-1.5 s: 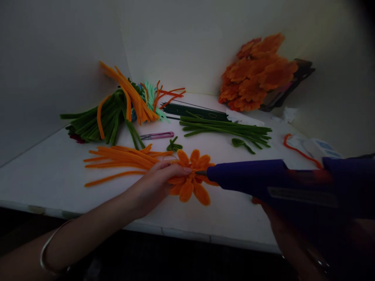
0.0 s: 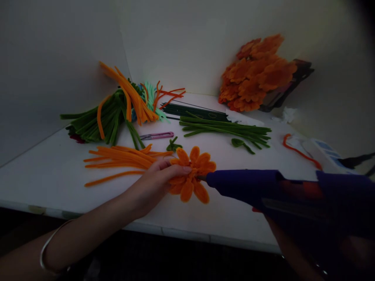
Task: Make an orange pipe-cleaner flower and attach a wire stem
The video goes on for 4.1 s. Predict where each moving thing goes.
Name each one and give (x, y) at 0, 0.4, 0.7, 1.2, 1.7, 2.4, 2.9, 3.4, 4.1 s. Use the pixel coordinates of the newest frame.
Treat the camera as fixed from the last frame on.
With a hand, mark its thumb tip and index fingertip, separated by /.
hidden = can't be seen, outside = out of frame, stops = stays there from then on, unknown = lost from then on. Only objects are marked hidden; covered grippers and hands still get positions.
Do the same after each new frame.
orange pipe-cleaner flower head: (193, 173) (192, 171) (190, 167) (194, 162) (192, 163) (184, 157) (187, 159) (197, 170) (203, 181)
blue hot glue gun: hidden hidden hidden (273, 165) (278, 179) stops
orange pipe-cleaner petal: hidden hidden hidden hidden hidden (205, 181) (217, 172) (219, 174) (221, 178)
left hand: (194, 170)/(193, 172) (194, 168)/(187, 170) (189, 163)/(185, 166) (192, 160)/(192, 160) (191, 164)/(190, 157) (186, 156)/(184, 151) (187, 158)/(184, 153) (196, 171)/(192, 161) (206, 184)/(208, 172)

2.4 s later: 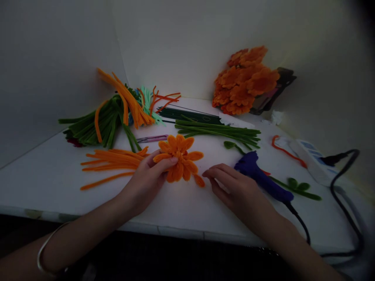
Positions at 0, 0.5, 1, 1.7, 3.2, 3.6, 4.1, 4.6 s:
orange pipe-cleaner flower head: (179, 158) (181, 160) (190, 170) (196, 179) (194, 186) (196, 187) (194, 183) (192, 177)
orange pipe-cleaner petal: (199, 180) (210, 171) (211, 173) (213, 176) hidden hidden hidden hidden
left hand: (180, 157)/(178, 152) (181, 159)/(178, 154) (190, 171)/(187, 162) (198, 183)/(201, 171) (201, 191)/(199, 179) (200, 189)/(199, 180) (200, 185)/(196, 176) (197, 178)/(192, 171)
right hand: (213, 180)/(202, 180) (217, 176)/(216, 177) unknown

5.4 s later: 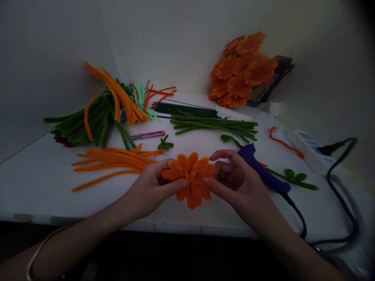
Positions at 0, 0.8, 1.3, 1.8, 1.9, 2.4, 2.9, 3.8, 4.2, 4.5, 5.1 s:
orange pipe-cleaner flower head: (190, 178) (196, 195) (196, 197) (194, 197) (194, 197) (194, 200) (194, 203) (195, 205) (198, 192) (200, 181) (197, 191)
left hand: (191, 181)/(187, 174) (198, 198)/(195, 190) (198, 200)/(193, 194) (193, 179)/(187, 193) (193, 179)/(185, 193) (193, 181)/(184, 195) (194, 185)/(186, 198) (195, 187)/(188, 200) (192, 181)/(192, 182) (196, 189)/(193, 179) (192, 181)/(191, 181)
right hand: (203, 176)/(209, 162) (205, 181)/(198, 171) (201, 186)/(201, 178) (205, 184)/(198, 177) (203, 184)/(197, 178) (206, 182)/(197, 171) (203, 183)/(200, 174) (204, 183)/(203, 175) (210, 174)/(213, 167) (215, 166)/(220, 162) (210, 171)/(203, 167)

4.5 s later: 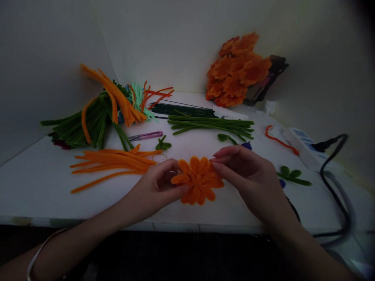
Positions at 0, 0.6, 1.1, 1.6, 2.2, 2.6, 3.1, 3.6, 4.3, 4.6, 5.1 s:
orange pipe-cleaner flower head: (197, 180) (194, 189) (191, 193) (191, 183) (184, 180) (189, 187) (191, 189) (187, 182) (191, 167) (186, 164) (194, 167)
left hand: (193, 187)/(190, 178) (189, 180)/(189, 180) (193, 181)/(187, 185) (193, 183)/(189, 169) (191, 178)/(182, 171) (193, 188)/(189, 179) (192, 190)/(191, 180) (189, 179)/(184, 171) (189, 178)/(182, 156) (183, 169)/(177, 158) (176, 163)/(177, 156)
right hand: (211, 165)/(216, 160) (206, 169)/(200, 165) (201, 178)/(199, 172) (205, 172)/(210, 172) (202, 173)/(204, 169) (203, 174)/(203, 180) (206, 176)/(204, 184) (205, 175)/(204, 181) (210, 164)/(211, 171) (206, 168)/(205, 175) (202, 172)/(202, 181)

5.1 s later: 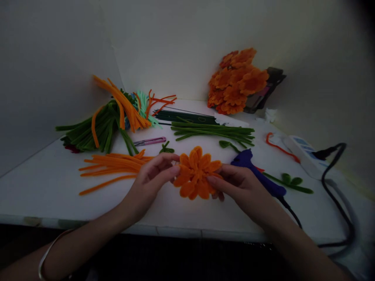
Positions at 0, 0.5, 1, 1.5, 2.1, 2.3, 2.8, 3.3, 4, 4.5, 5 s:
orange pipe-cleaner flower head: (197, 173) (230, 145) (212, 169) (194, 184) (194, 184) (194, 184) (192, 184) (192, 186) (193, 187) (191, 190) (192, 197)
left hand: (180, 168)/(180, 161) (154, 153)/(151, 142) (158, 158)/(159, 133) (163, 164)/(163, 136) (157, 173)/(181, 139) (172, 172)/(177, 143) (189, 196)/(193, 157) (188, 193)/(191, 157) (182, 194)/(193, 157) (182, 196)/(190, 157) (190, 195)/(192, 160)
right hand: (204, 178)/(204, 186) (233, 155)/(231, 162) (226, 166)/(218, 159) (225, 172)/(218, 158) (198, 207)/(189, 174) (206, 191)/(201, 190) (197, 189)/(191, 180) (199, 186)/(198, 192) (223, 176)/(219, 174) (205, 199)/(199, 199) (207, 184)/(194, 178)

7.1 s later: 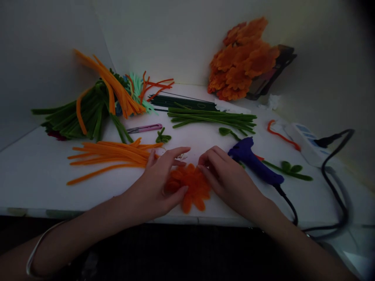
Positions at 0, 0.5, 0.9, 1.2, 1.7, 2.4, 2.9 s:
left hand: (186, 186)/(191, 152) (186, 186)/(189, 151) (187, 185)/(189, 153) (186, 181)/(189, 151) stops

